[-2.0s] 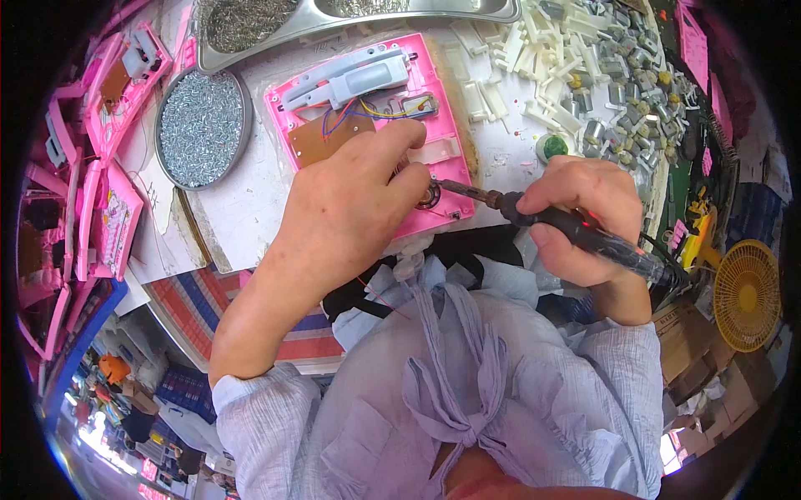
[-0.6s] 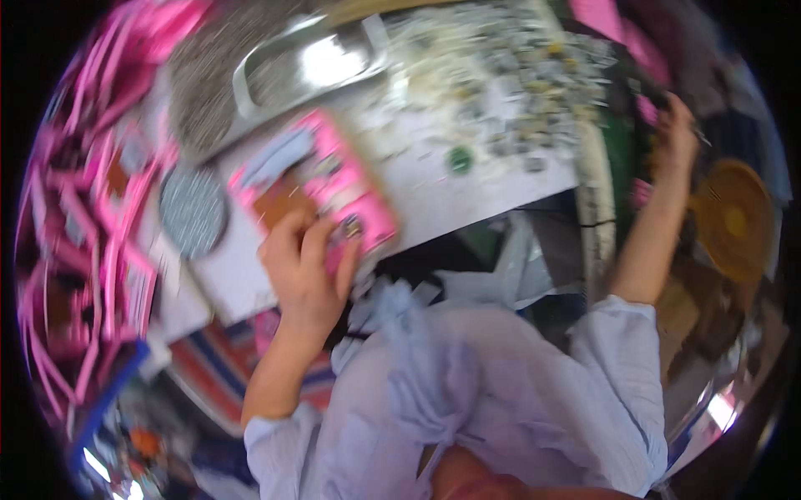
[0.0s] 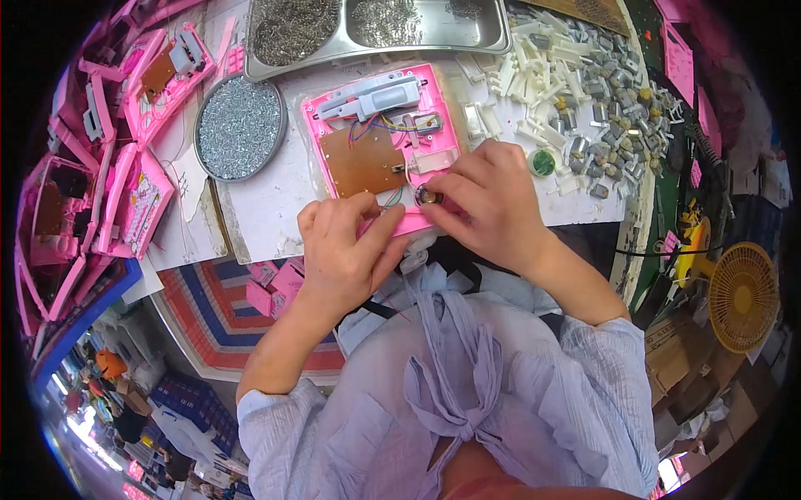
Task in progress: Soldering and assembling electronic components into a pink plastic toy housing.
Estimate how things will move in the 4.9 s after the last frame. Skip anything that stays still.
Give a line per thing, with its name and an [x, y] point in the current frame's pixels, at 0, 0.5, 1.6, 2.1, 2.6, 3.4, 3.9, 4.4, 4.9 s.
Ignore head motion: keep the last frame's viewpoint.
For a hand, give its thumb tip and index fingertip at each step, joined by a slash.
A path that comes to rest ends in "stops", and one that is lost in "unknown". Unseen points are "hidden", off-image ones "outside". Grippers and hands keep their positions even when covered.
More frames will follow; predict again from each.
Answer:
pink toy housing with circuit board, motor and speaker: [386, 150] [398, 159] [413, 162] [405, 168] [406, 161] [390, 169] [396, 170] [402, 164] hidden
pink plastic back cover: [678, 62] [678, 62] [678, 62] [678, 62] [678, 62] [701, 70] [674, 101] [562, 110] [391, 145]
left hand: [399, 242]/[397, 212] [399, 152]/[405, 121] [402, 156]/[405, 136] [405, 132]/[420, 116] [389, 136]/[410, 122] [403, 105]/[424, 85] [401, 137]/[420, 122] [399, 123]/[411, 93] [371, 178]/[301, 117]
right hand: [434, 205]/[437, 189] [428, 127]/[454, 118] [437, 127]/[455, 117] [438, 117]/[461, 123] [522, 32]/[520, 34] [705, 66]/[705, 56] [682, 181]/[686, 143] [640, 214]/[607, 137] [474, 172]/[476, 112]

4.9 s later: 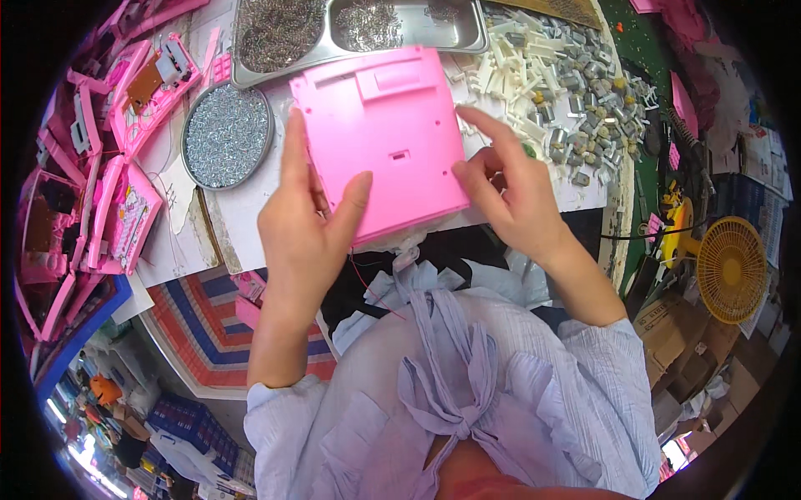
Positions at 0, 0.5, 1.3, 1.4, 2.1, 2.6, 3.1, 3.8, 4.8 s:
pink plastic back cover: [382, 141] [374, 153] stops
left hand: [363, 174]/[292, 117] [347, 196]/[300, 152] [366, 257]/[321, 174] [352, 268]/[324, 176] [221, 137]/[217, 137] [210, 135]/[206, 139] [310, 144]/[299, 145] [228, 153]/[223, 157] [217, 135]/[212, 133]
right hand: [462, 165]/[462, 108] [437, 178]/[421, 133] [449, 200]/[411, 134] [451, 200]/[412, 138] [239, 121]/[243, 109] [206, 101]/[212, 96] [406, 58]/[407, 58] [258, 109]/[254, 105] [440, 143]/[445, 131]

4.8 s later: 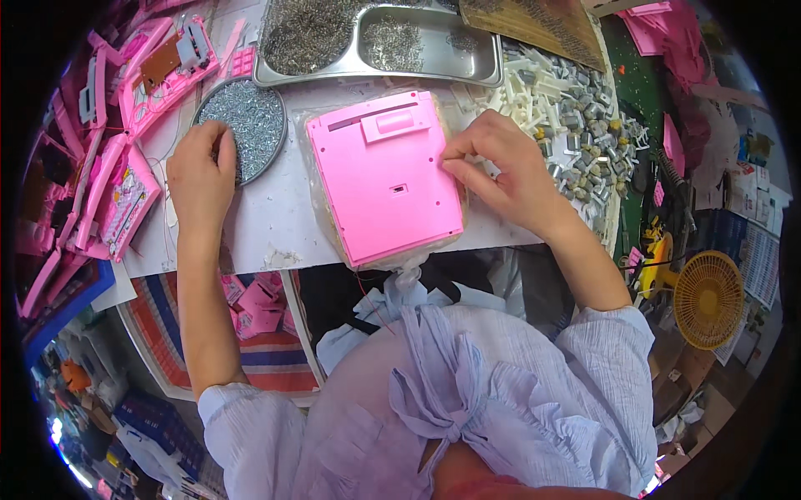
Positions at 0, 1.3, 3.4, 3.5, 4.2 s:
gray electric screwdriver: hidden hidden [556, 40] [554, 45] [602, 208]
left hand: [226, 132]/[220, 129] [437, 206]/[416, 199] [422, 237]/[419, 224] [422, 234]/[419, 221] [385, 215]/[375, 197]
right hand: [449, 170]/[454, 159] [477, 217]/[481, 200] outside [646, 34]/outside [593, 273]/[542, 190]

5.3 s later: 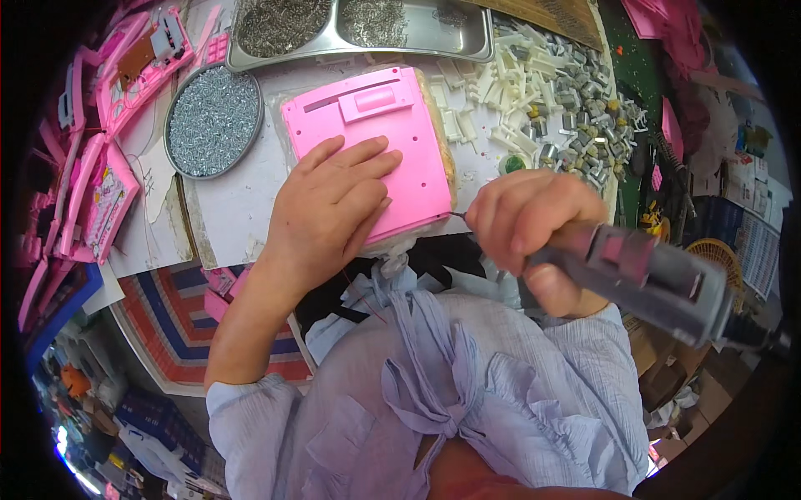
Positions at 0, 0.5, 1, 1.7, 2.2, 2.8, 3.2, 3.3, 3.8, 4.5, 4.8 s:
pink plastic back cover: [372, 152] [361, 153] [361, 150] [359, 152] [315, 165] stops
gray electric screwdriver: [619, 269] [577, 260] [586, 165] outside [411, 42] outside outside outside [340, 17] [174, 260] [284, 226]
left hand: [379, 202]/[375, 195] [383, 199]/[377, 194] [380, 210]/[381, 198] [387, 204]/[382, 200] [342, 191]/[336, 183] [222, 131]/[214, 136] [226, 116]/[216, 128] [236, 123]/[224, 133] [292, 166]/[272, 162] [312, 203]/[290, 191] [226, 138]/[218, 134]
right hand: [514, 284]/[520, 250] [453, 261]/[470, 230] [420, 173]/[453, 154] outside [438, 336]/[348, 159] [216, 69]/[242, 60] [205, 70]/[263, 63] [213, 86]/[270, 73] [229, 122]/[268, 102] [171, 305]/[204, 199] [230, 289]/[259, 218]

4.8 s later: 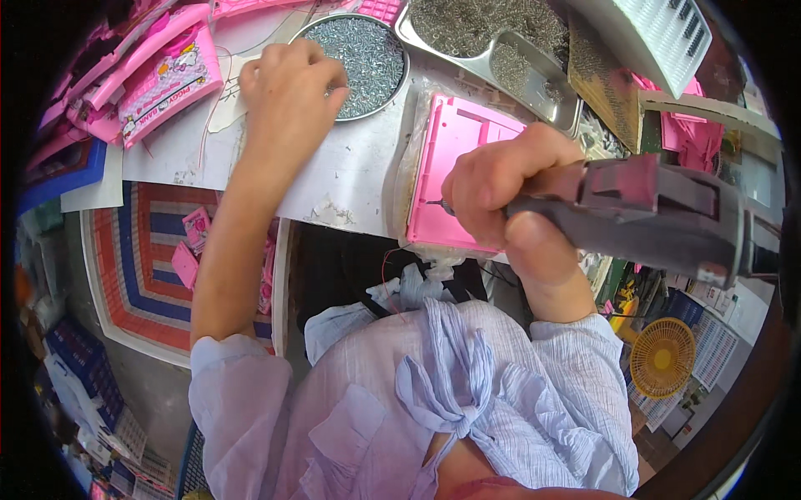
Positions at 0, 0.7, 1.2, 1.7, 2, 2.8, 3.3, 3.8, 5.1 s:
pink plastic back cover: [457, 169] [457, 169] [457, 169] [457, 169] [457, 169] [469, 176] [483, 175] [485, 176] hidden
gray electric screwdriver: [613, 212] [606, 236] [601, 236] [602, 231] [591, 245] [585, 287] [673, 262] [637, 201] [680, 144]
left hand: [350, 89]/[344, 81] [362, 82]/[349, 91] [376, 151]/[367, 146] [410, 222]/[413, 208] [404, 225]/[404, 211] [402, 245]/[425, 209] [466, 213]/[489, 192] [466, 206]/[488, 190] [243, 125]/[231, 124]
right hand: [515, 228]/[498, 184] [463, 250]/[466, 215] [453, 256]/[459, 214] [449, 247]/[451, 217] [427, 244]/[446, 221] [466, 319]/[472, 279] [666, 256]/[648, 224] [611, 192]/[602, 181] [685, 146]/[682, 102]

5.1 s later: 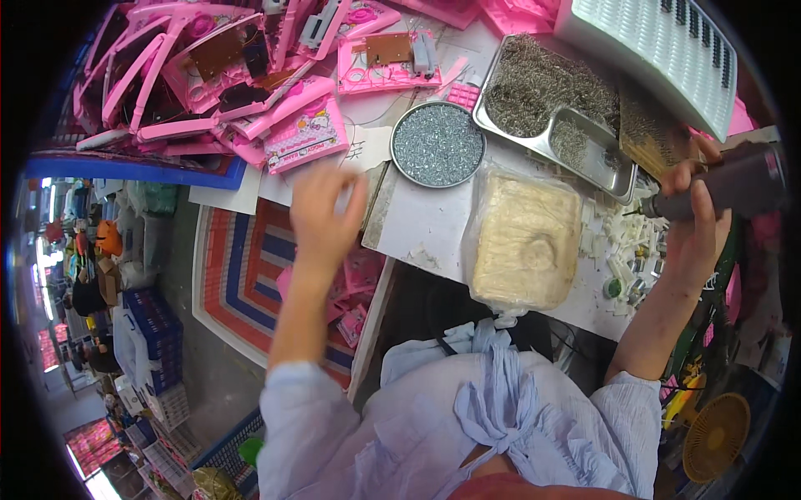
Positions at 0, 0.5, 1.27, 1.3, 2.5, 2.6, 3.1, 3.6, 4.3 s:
gray electric screwdriver: [720, 187] [708, 110] stops
pink toy housing with circuit board and loose wires: [388, 60] [445, 82] [520, 239] [520, 237] [526, 245] [525, 245] [522, 245] [525, 243] [527, 240]
left hand: [361, 180]/[352, 177] [423, 123]/[416, 105] [482, 301]/[497, 287] [482, 300]/[498, 285] [530, 231]/[538, 218] [529, 231]/[536, 218] [527, 240]/[534, 226] [522, 249]/[533, 236] [497, 265]/[508, 252]
right hand: [698, 182]/[697, 139] [540, 213]/[512, 190] [557, 234]/[568, 246] [556, 233]/[568, 244] [556, 242]/[556, 228] [553, 243]/[552, 228] [544, 249]/[544, 227] [550, 243]/[549, 231] [555, 244]/[554, 227]

